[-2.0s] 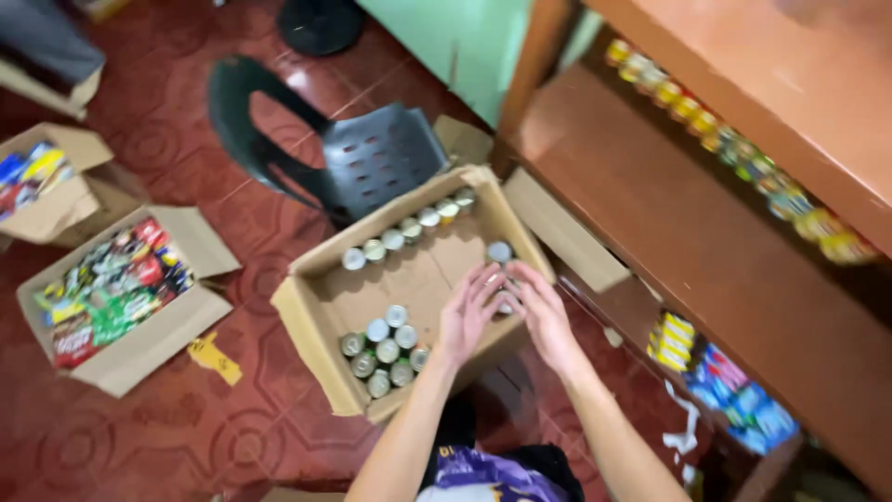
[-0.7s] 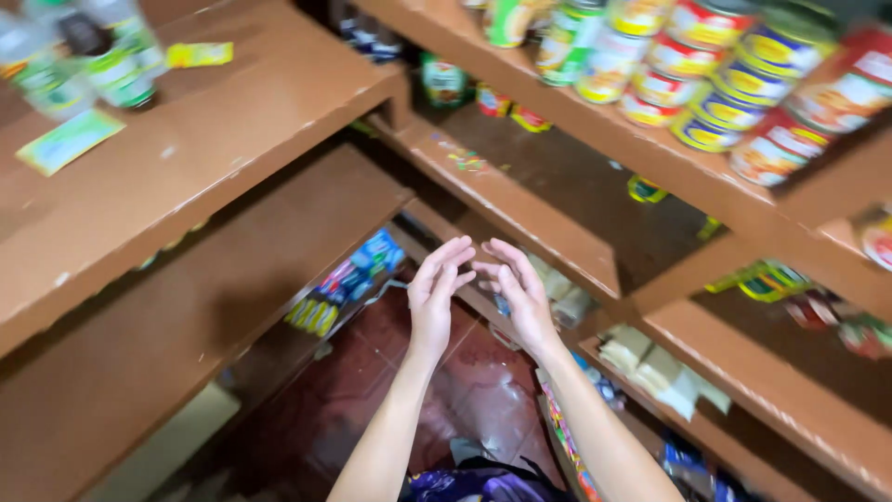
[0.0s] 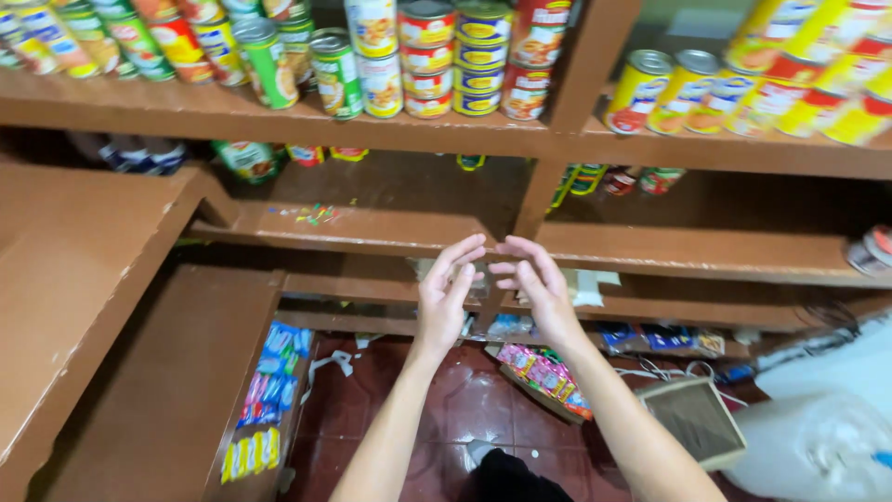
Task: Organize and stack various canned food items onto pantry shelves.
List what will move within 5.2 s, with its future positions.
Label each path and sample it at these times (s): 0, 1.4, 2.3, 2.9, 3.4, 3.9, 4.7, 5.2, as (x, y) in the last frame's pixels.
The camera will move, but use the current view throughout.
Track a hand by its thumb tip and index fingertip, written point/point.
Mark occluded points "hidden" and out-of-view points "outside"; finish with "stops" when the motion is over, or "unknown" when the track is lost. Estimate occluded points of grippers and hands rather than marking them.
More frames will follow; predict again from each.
yellow Argentina can with plain silver lid: (761, 33) (761, 33) (758, 43) (601, 150) (450, 306) (295, 483) outside outside
left hand: (469, 263)/(476, 237) (774, 113)/(776, 75) (792, 67)/(778, 29) (643, 182)/(615, 156) (477, 343)/(439, 327) outside outside outside
right hand: (520, 261)/(508, 238) (803, 123)/(826, 82) (782, 121)/(808, 76) (693, 194)/(700, 144) (501, 325)/(478, 284) (330, 477)/(300, 453) outside outside

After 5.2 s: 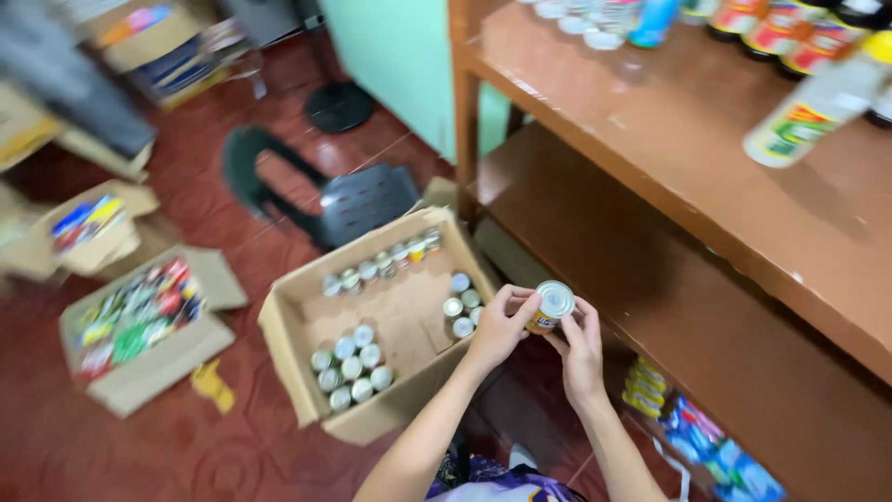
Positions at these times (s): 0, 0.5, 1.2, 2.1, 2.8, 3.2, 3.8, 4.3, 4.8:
yellow Argentina can with plain silver lid: (549, 307) (512, 313) (464, 332) (347, 285) (327, 272) (332, 266) (328, 281) (303, 293) (292, 293)
left hand: (536, 299)/(533, 297) (498, 310)/(493, 308) (446, 330)/(446, 329) (338, 285)/(340, 283) (322, 277)/(324, 277) (335, 271)/(334, 270) (336, 292)/(329, 291) (306, 302)/(306, 302) (294, 302)/(297, 301)
right hand: (568, 315)/(565, 299) (531, 313)/(521, 295) (481, 324)/(468, 307) (366, 283)/(362, 271) (350, 274)/(348, 266) (346, 268)/(346, 260) (344, 286)/(341, 276) (317, 282)/(314, 272) (318, 291)/(303, 274)

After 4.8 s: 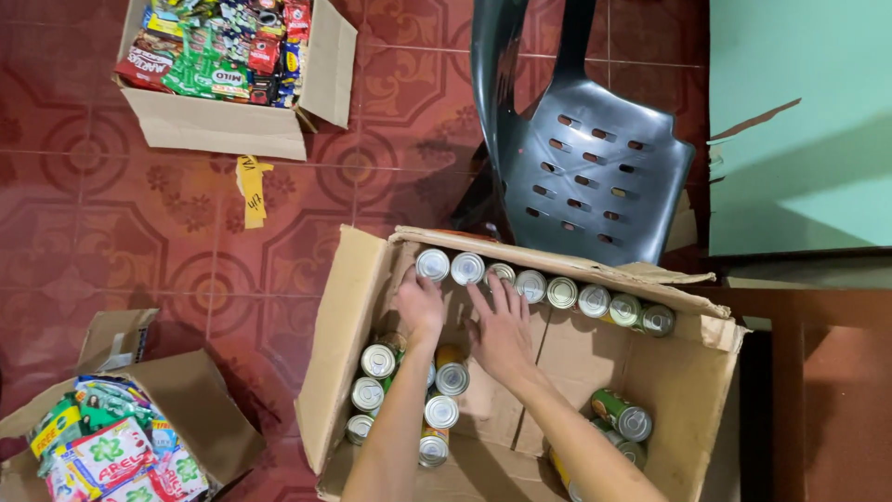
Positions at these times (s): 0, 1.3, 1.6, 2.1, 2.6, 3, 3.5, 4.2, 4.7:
left hand: (422, 275)/(425, 272) (498, 454)/(506, 417) outside outside outside outside outside outside unknown
right hand: (470, 325)/(472, 282) outside/(541, 465) outside outside outside outside outside outside unknown

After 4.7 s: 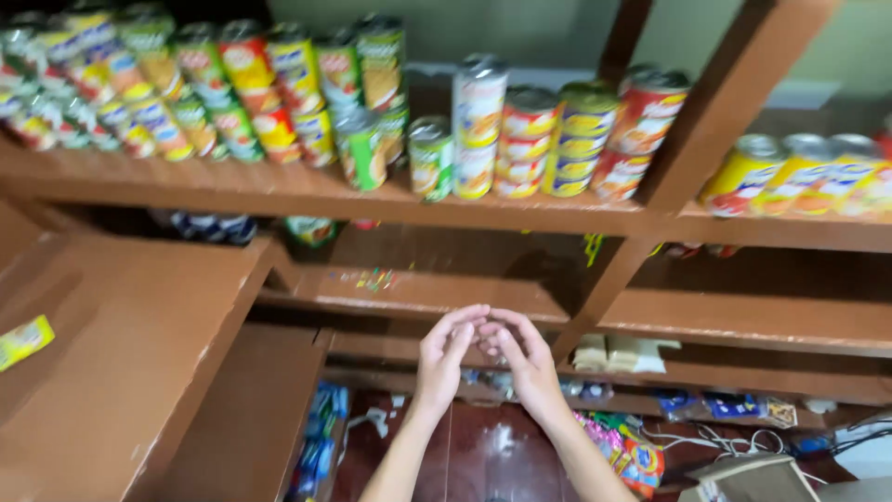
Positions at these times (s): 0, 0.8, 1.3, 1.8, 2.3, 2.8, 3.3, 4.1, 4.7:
yellow and red Argentina can with pull-tab lid: (740, 176) (740, 176) (687, 201) (633, 251) (434, 415) outside outside outside outside
left hand: (468, 324)/(480, 308) (835, 229)/(824, 152) (776, 211)/(725, 163) (726, 298)/(675, 230) (439, 469)/(423, 443) outside outside outside outside
right hand: (500, 328)/(490, 311) (868, 219)/(887, 190) (763, 208)/(783, 177) (707, 274)/(732, 237) (491, 482)/(487, 431) outside outside outside outside

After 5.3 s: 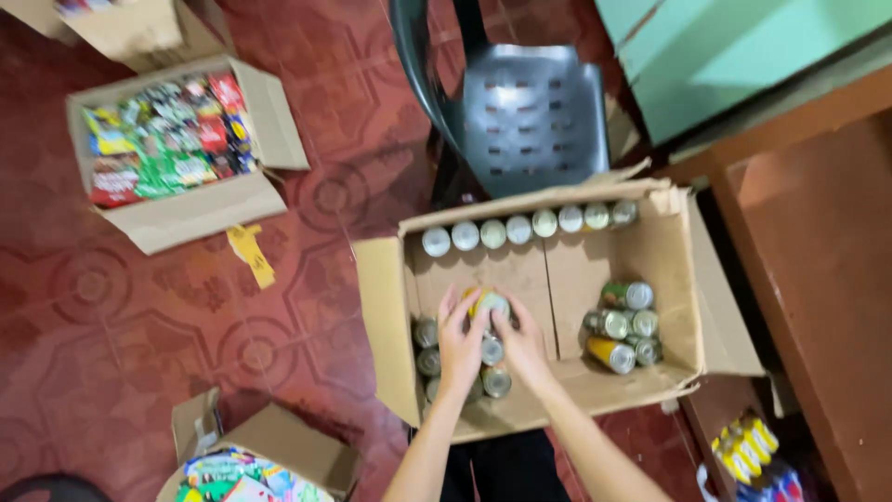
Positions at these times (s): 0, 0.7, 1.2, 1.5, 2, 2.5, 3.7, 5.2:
yellow and red Argentina can with pull-tab lid: (488, 307) (439, 272) (423, 265) (424, 268) (418, 284) stops
left hand: (484, 310)/(477, 293) (432, 277)/(431, 283) (418, 270)/(423, 265) (417, 277)/(428, 279) (448, 318)/(457, 310) (571, 376)/(579, 354) outside unknown
right hand: (494, 316)/(494, 296) (450, 272)/(447, 259) (446, 266)/(452, 248) (450, 270)/(455, 253) (493, 332)/(491, 318) (638, 458)/(624, 428) outside unknown

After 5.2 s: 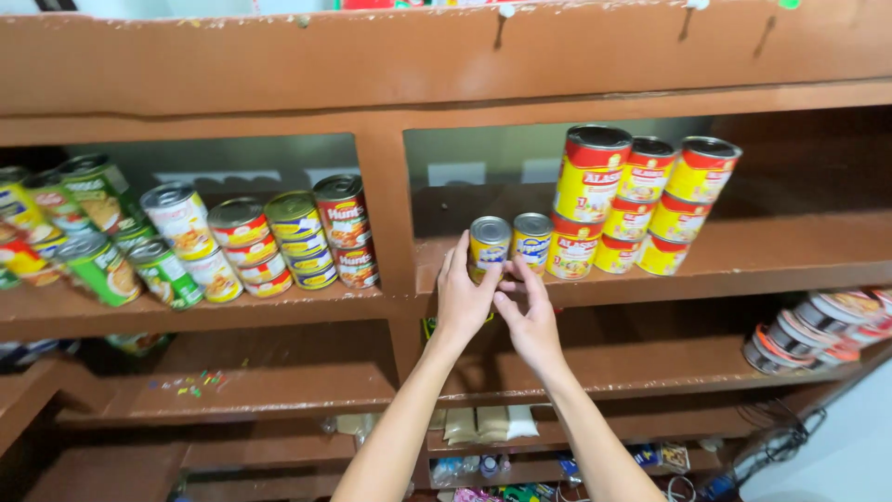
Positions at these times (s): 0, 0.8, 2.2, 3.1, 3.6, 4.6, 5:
yellow and orange Argentina can with silver lid: (488, 248) (291, 441) outside hidden hidden hidden hidden
left hand: (495, 266)/(466, 231) (306, 448)/(264, 439) outside unknown
right hand: (498, 299)/(516, 260) (323, 414)/(305, 408) outside outside unknown

